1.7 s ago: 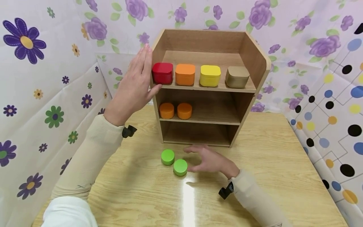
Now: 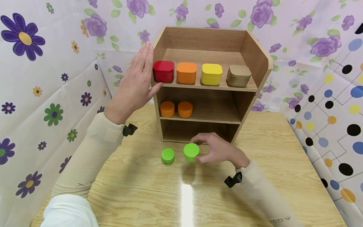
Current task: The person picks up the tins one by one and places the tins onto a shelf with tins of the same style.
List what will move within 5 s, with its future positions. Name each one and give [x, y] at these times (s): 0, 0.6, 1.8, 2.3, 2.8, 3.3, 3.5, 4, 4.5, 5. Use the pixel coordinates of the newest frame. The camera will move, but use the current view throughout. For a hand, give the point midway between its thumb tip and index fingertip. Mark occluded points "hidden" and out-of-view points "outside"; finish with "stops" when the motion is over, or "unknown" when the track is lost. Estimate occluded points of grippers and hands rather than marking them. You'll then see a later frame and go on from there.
round green tin: [191, 152] [199, 136] [204, 111] stops
right hand: [190, 151] [197, 136] [202, 112] [203, 111] [203, 110] [206, 111] [202, 117] [185, 133] [175, 143] [168, 152]

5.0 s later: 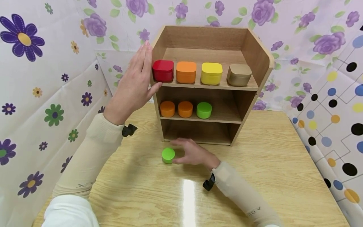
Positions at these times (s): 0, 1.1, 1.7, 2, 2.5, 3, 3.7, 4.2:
round green tin: [168, 155] [176, 158] [192, 155] [202, 151] [214, 142] [221, 124] [224, 110] [225, 110]
right hand: [168, 152] [173, 157] [189, 153] [199, 150] [211, 141] [218, 123] [222, 110] [222, 109]

